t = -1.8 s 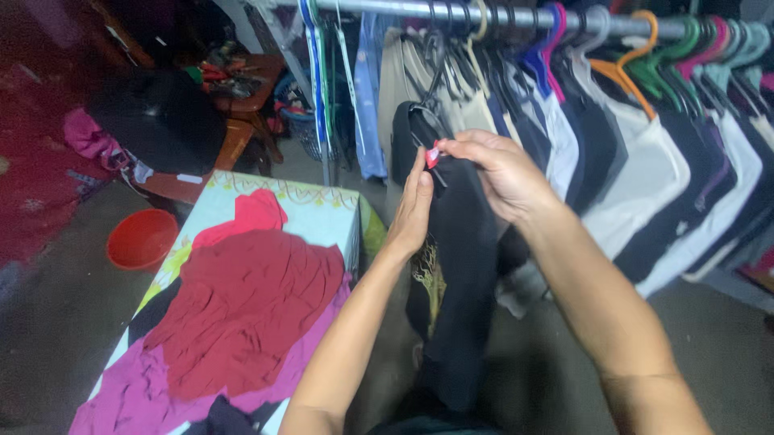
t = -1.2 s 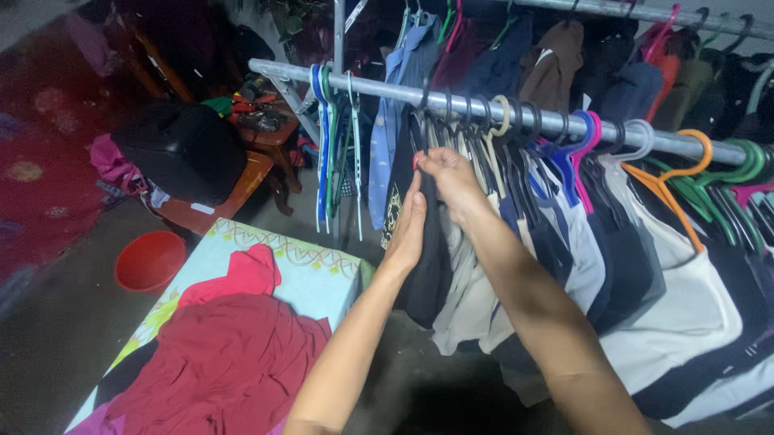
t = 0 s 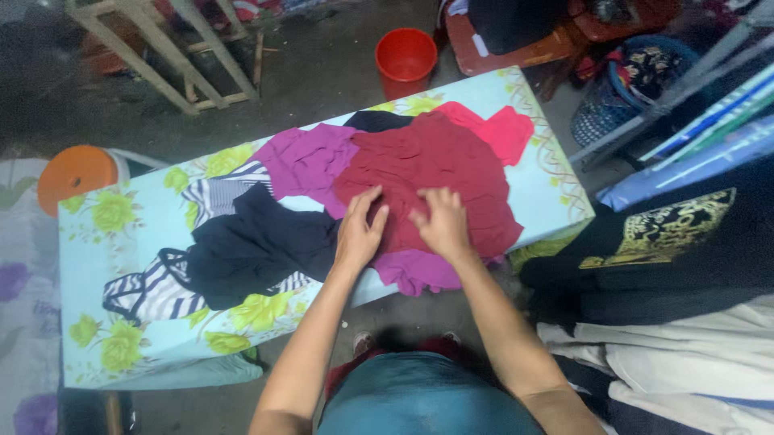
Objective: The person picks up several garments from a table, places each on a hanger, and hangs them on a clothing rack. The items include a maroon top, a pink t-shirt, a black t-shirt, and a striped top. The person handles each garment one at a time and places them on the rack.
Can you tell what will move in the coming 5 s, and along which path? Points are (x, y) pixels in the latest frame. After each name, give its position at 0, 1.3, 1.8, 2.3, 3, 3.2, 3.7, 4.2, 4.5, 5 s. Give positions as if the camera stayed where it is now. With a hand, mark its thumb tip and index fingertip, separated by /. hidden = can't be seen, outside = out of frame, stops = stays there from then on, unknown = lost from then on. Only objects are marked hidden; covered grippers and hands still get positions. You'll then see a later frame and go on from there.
maroon top: (429, 181) (435, 176) (400, 199) (358, 229) (384, 215) (375, 222) (399, 208) (385, 198) (377, 211) (380, 212)
left hand: (387, 207)/(379, 186) (343, 156)/(347, 137) (321, 176)/(327, 156) (342, 241)/(326, 200) (349, 181)/(357, 155) (350, 155)/(357, 128) (356, 152)/(368, 128) (303, 139)/(296, 118) (327, 168)/(329, 127) (346, 194)/(336, 196)
right hand: (413, 213)/(422, 194) (531, 79)/(527, 86) (481, 105)/(487, 109) (357, 212)/(340, 192) (431, 146)/(449, 106) (411, 206)/(411, 176) (333, 221)/(329, 215) (498, 120)/(479, 121) (456, 108)/(442, 114) (465, 93)/(459, 117)

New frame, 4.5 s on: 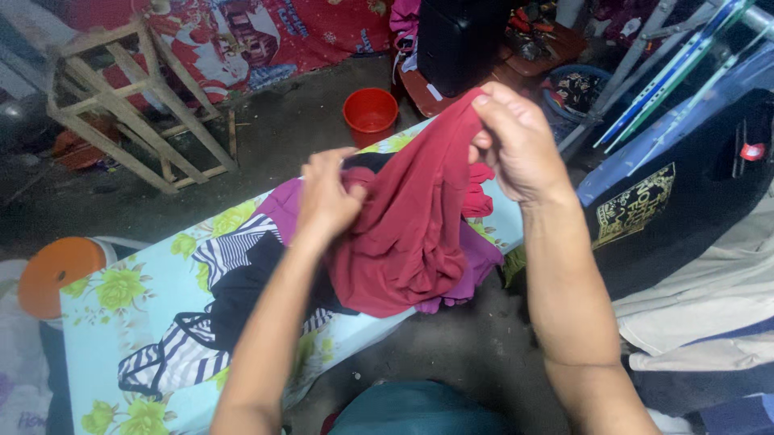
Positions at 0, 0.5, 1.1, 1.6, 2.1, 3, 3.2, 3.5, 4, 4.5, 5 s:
maroon top: (405, 217) (407, 219) (391, 241) (387, 249) (404, 241) (728, 316) (758, 328) outside (748, 322) (619, 286) (552, 302)
left hand: (354, 187)/(351, 150) (381, 201)/(372, 205) (366, 187)/(387, 154) (361, 195)/(377, 158) (388, 188)/(406, 144) (729, 215)/outside (693, 263)/(755, 238) (669, 289)/(688, 253) (593, 266)/(603, 257) (587, 319)/(578, 289) (593, 261)/(598, 250)
right hand: (479, 97)/(467, 105) (477, 90)/(475, 111) (421, 176)/(415, 168) (366, 237)/(366, 233) (379, 207)/(380, 189) outside outside outside outside (672, 233)/(669, 218) (576, 226)/(572, 208)

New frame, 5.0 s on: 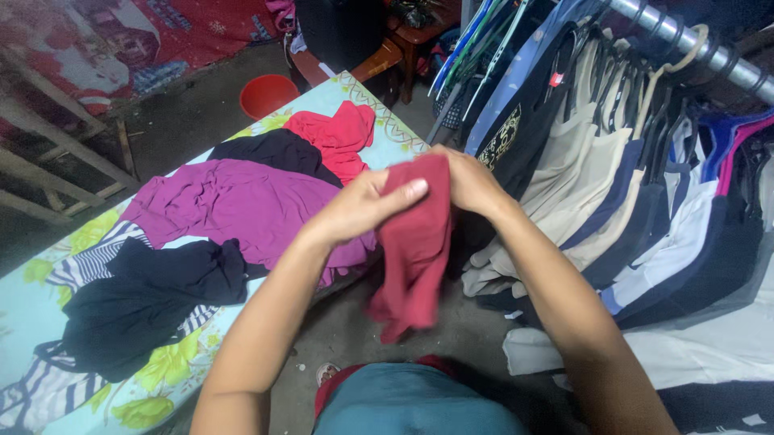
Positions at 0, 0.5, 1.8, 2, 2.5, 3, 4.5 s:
maroon top: (414, 242) (406, 222) (408, 216) (420, 235) (423, 225) (437, 238) (394, 188)
left hand: (420, 192)/(434, 185) (403, 177)/(411, 145) (351, 164)/(352, 150) (366, 169)/(390, 193) (431, 188)/(433, 174) (385, 252)/(387, 229) (342, 159)/(345, 121)
right hand: (430, 171)/(425, 155) (449, 209)/(437, 197) (524, 208)/(527, 194) (491, 219)/(495, 205) (424, 188)/(442, 140) (469, 180)/(459, 164) (438, 72)/(461, 78)

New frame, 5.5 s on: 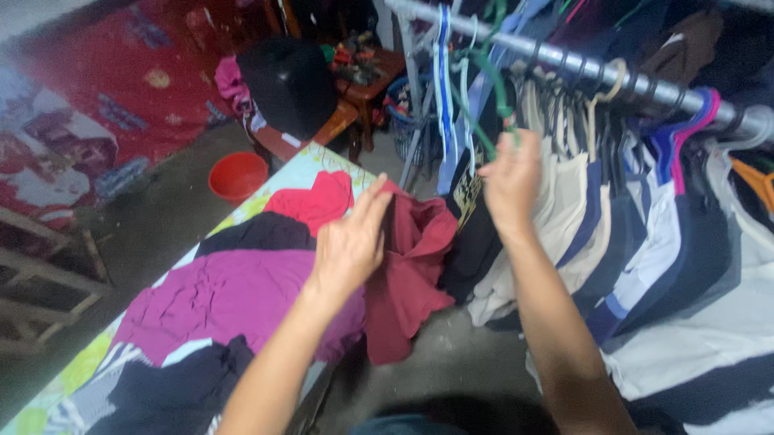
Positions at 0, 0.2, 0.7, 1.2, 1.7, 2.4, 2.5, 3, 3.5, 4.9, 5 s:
maroon top: (405, 266) (393, 265) (393, 267) (384, 294) (329, 319) (345, 316) (349, 316) (365, 326) (365, 336) (382, 327) (382, 326)
green plastic hanger: (486, 79) (563, 106) (491, 242) (443, 237) (390, 226) (272, 231) (278, 231) (318, 247) (338, 254) (340, 272) (334, 272)
left hand: (374, 231)/(385, 193) (371, 213)/(385, 175) (374, 212)/(387, 174) (420, 233)/(384, 222) (376, 230)/(331, 229) (246, 241)/(218, 244) (255, 245)/(226, 247) (316, 259)/(287, 257) (331, 269)/(303, 263) (336, 284)/(318, 276) (326, 285)/(311, 279)
right hand: (507, 136)/(507, 136) (647, 189)/(637, 190) (618, 319)/(601, 314) (574, 280)/(553, 264) (368, 295)/(371, 277) (475, 275)/(460, 261) (483, 265)/(465, 256) (430, 268)/(406, 256) (450, 262)/(450, 250) (474, 265)/(471, 251) (483, 260)/(479, 249)

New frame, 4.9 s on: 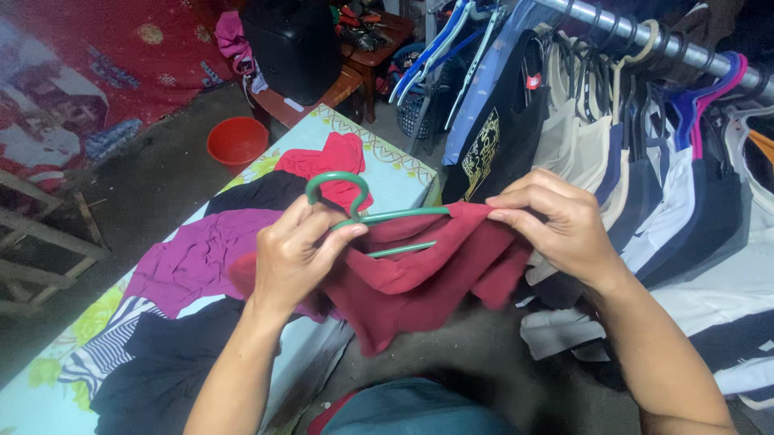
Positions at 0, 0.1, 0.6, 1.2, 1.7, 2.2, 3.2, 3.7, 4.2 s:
maroon top: (405, 272) (406, 271) (409, 279) (427, 247) (460, 273) (483, 250) (518, 95) (494, 101) (473, 125)
green plastic hanger: (363, 220) (357, 219) (405, 209) (502, 167) (481, 238) (514, 127) (532, 61) stops
left hand: (361, 229)/(343, 222) (351, 230)/(336, 223) (403, 225)/(381, 191) (326, 203)/(302, 165) (416, 198)/(421, 166) (471, 156)/(477, 131) (504, 107)/(509, 107) (467, 163)/(468, 163) (365, 229)/(354, 212)
right hand: (497, 215)/(496, 202) (507, 211)/(504, 200) (449, 214)/(456, 203) (555, 179)/(558, 169) (524, 288)/(496, 267) (522, 152)/(509, 138) (547, 91)/(535, 87) (493, 163)/(493, 159) (370, 236)/(377, 213)

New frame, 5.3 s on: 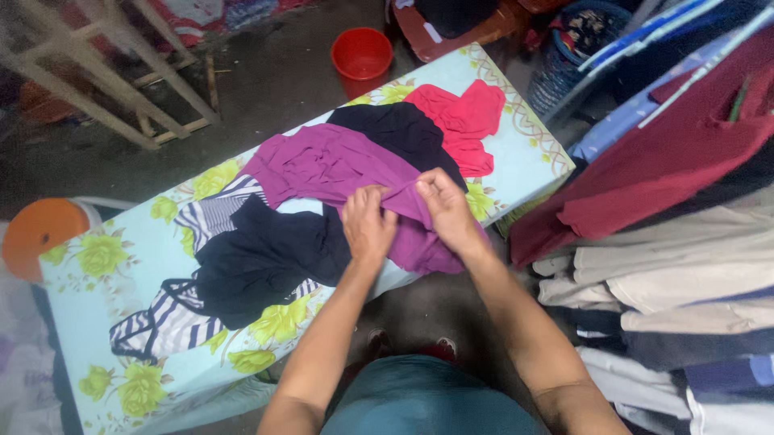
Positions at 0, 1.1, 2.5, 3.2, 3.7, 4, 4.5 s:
magenta t-shirt: (357, 187) (342, 192) (538, 236) (522, 246) (550, 226) (554, 236) (469, 233)
left hand: (397, 207)/(386, 187) (380, 234)/(374, 219) (497, 154)/(494, 118) (499, 159)/(512, 134) (484, 199)/(480, 175) (493, 155)/(499, 140) (458, 197)/(438, 171)
right hand: (418, 184)/(416, 187) (411, 208)/(409, 205) (584, 118)/(577, 109) (578, 163)/(595, 149) (626, 122)/(620, 129) (597, 116)/(610, 119) (510, 170)/(507, 146)

